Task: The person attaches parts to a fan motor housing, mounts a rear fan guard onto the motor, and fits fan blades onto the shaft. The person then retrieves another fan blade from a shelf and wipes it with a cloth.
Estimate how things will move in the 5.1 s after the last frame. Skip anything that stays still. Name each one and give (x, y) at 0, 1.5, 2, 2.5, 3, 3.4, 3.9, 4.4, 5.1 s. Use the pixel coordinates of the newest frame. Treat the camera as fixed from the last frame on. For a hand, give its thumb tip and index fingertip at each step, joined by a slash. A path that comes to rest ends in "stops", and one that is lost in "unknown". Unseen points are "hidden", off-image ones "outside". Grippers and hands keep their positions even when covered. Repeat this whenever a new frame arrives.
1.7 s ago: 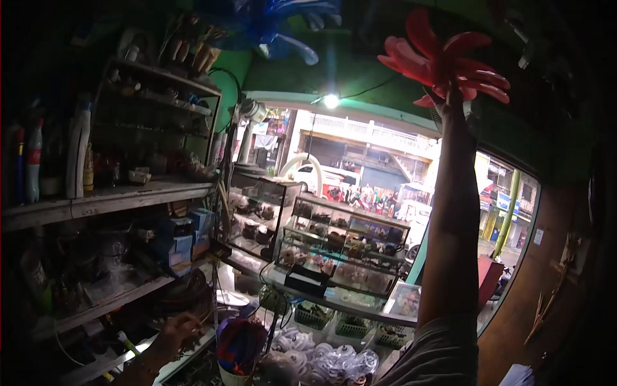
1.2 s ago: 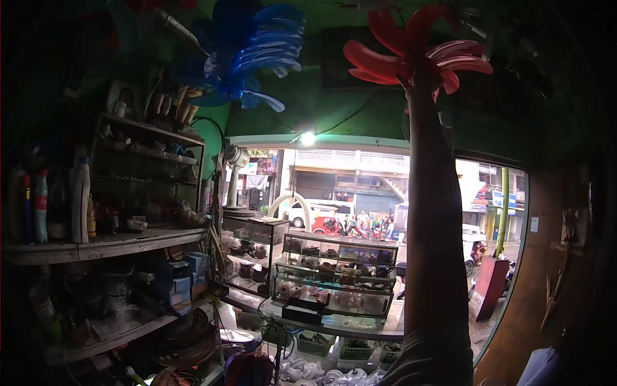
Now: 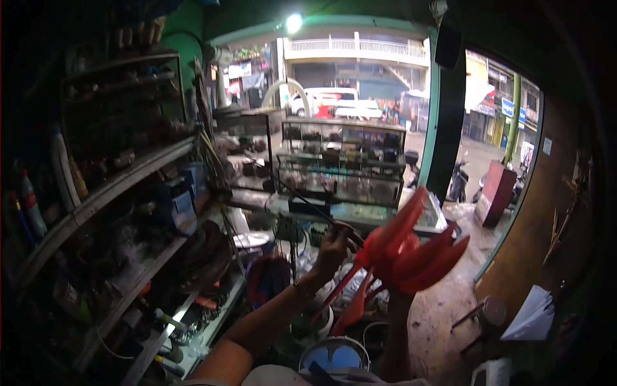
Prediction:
bunch of red fan blades on a rod: (395, 259) (357, 239) (358, 237) (357, 237) (357, 235) (358, 236) (358, 237) (359, 234) (356, 229)
small red three-blade fan propeller: hidden (383, 239) (382, 239) (382, 240) (382, 238) (382, 237) (385, 235) (386, 237) (419, 207)
left hand: (347, 229)/(350, 231) (312, 215)/(320, 211) (310, 212)/(318, 207) (313, 213)/(321, 207) (312, 212)/(320, 207) (311, 213)/(319, 209) (312, 214)/(320, 211) (311, 212)/(320, 209) (316, 210)/(322, 207)
right hand: (405, 279)/(405, 263) (386, 250)/(384, 249) (390, 249)/(389, 247) (384, 249)/(384, 247) (386, 246)/(384, 247) (388, 247)/(388, 248) (391, 246)/(390, 246) (393, 252)/(388, 244) (417, 216)/(431, 217)

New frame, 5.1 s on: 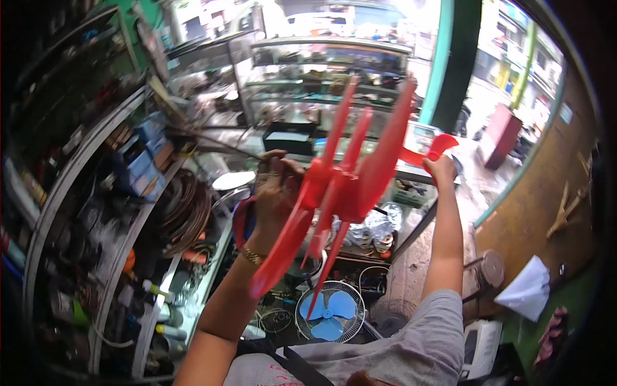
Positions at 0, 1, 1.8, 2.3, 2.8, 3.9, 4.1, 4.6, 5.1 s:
bunch of red fan blades on a rod: (339, 191) (342, 184) (334, 197) (334, 199) (334, 200) (334, 203) (332, 206) (339, 210) (337, 211)
small red three-blade fan propeller: (430, 156) (384, 222) (316, 312) stops
left hand: (279, 164)/(289, 159) (278, 163)/(291, 161) (278, 167)/(289, 161) (276, 168)/(285, 161) (274, 167)/(284, 159) (279, 170)/(289, 160) (280, 175)/(287, 166) (281, 174)/(288, 168) (278, 177)/(283, 172)
right hand: (423, 160)/(440, 163) (396, 230)/(385, 227) (386, 220)/(389, 204) (385, 216)/(391, 193) (389, 222)/(394, 203) (381, 225)/(379, 225) (376, 228)/(375, 230) (377, 236)/(378, 234) (375, 235)/(382, 237)

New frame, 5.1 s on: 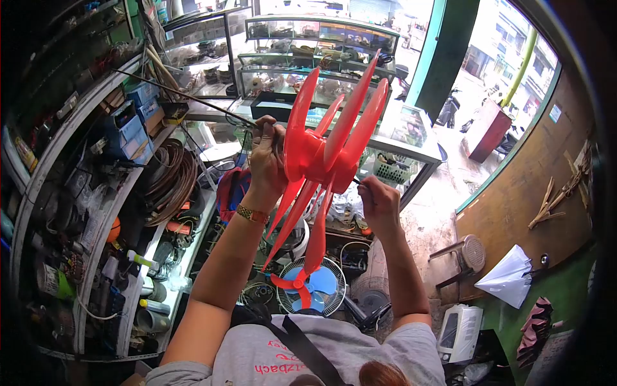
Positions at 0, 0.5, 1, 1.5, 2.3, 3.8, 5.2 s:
bunch of red fan blades on a rod: (322, 160) (327, 164) (335, 168) (328, 173) (324, 178) (407, 228) hidden
left hand: (268, 127)/(273, 123) (267, 127)/(274, 123) (267, 128)/(275, 123) (266, 134)/(273, 131) (268, 138)/(276, 134) (399, 178)/(405, 170) (123, 266)/(125, 262)
right hand: (358, 185)/(364, 188) (362, 193)/(362, 190) (369, 189)/(370, 196) (360, 200)/(365, 199) (364, 210)/(358, 193) (368, 170)/(370, 143) unknown

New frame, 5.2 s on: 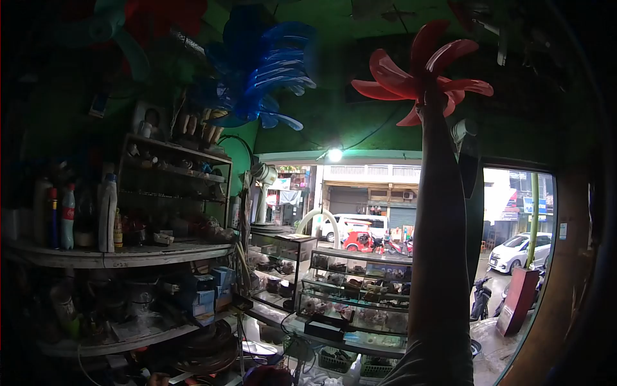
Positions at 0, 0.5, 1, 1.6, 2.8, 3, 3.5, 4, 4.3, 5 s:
translucent gray fan blade: hidden hidden hidden hidden hidden (169, 349) (189, 380) outside outside outside
left hand: (168, 378)/(168, 376) outside outside outside (144, 346)/(142, 339) (128, 342)/(125, 336) outside/(156, 379) outside unknown
right hand: (428, 75)/(429, 76) (429, 108)/(431, 104) (371, 356)/(372, 346) outside (172, 340)/(172, 342) (173, 349)/(175, 353) outside outside outside outside

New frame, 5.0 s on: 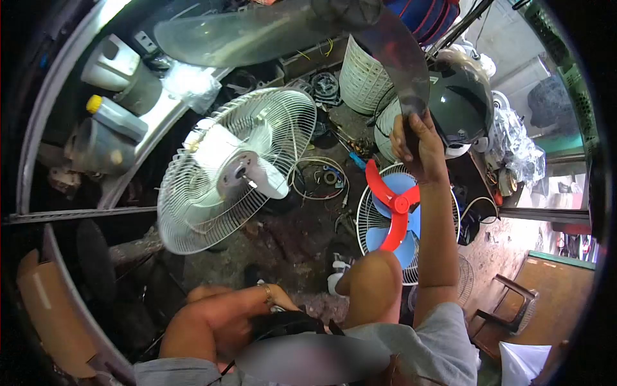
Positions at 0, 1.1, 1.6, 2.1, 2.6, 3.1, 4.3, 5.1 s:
translucent gray fan blade: (349, 10) (445, 192) (402, 200) (348, 271) (326, 210) (345, 222) (350, 212) (346, 200)
dark motorcycle helmet: (457, 101) (457, 101) (457, 101) (457, 101) (454, 106) (449, 90) (482, 67) (482, 71)
dark cloth: hidden hidden hidden hidden (424, 127) (424, 127) (424, 127) (459, 133)
left hand: (301, 316)/(293, 314) (271, 320)/(268, 321) (247, 357)/(242, 351) (327, 304)/(299, 275) (344, 211)/(330, 190) (348, 222)/(337, 203) (329, 208)/(335, 199) (347, 207)/(347, 205)
right hand: (415, 113)/(405, 101) (455, 259)/(452, 247) (443, 252)/(436, 237) (432, 253)/(425, 244) (418, 165)/(432, 149) (468, 146)/(448, 129) (500, 100)/(495, 89) (490, 123)/(487, 111)

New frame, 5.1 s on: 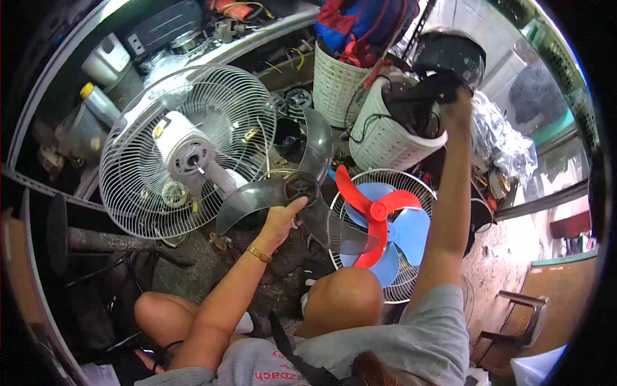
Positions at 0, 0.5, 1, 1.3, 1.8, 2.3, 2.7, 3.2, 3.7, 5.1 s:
translucent gray fan blade: (301, 189) (301, 200) (269, 199) (314, 186) (355, 159) (297, 187) (310, 201) (286, 192) (309, 190) (289, 194)
dark cloth: (420, 101) (372, 160) (397, 131) (375, 164) (338, 173) (330, 174) (356, 196) (381, 186) (339, 167) (347, 183)
left hand: (301, 195)/(304, 197) (312, 218)/(317, 190) (270, 216)/(272, 181) (308, 201)/(310, 200) (269, 223)/(267, 222) (313, 195)/(302, 174) (311, 212)/(310, 193) (293, 202)/(296, 183) (322, 206)/(312, 177) (300, 220)/(299, 169)
right hand: (457, 92)/(451, 80) (325, 173)/(333, 170) (433, 95)/(414, 82) (346, 136)/(337, 135) (392, 138)/(398, 132) (350, 164)/(357, 135) (311, 175)/(316, 174) (421, 166)/(405, 155) (346, 158)/(342, 155) (333, 174)/(333, 154)

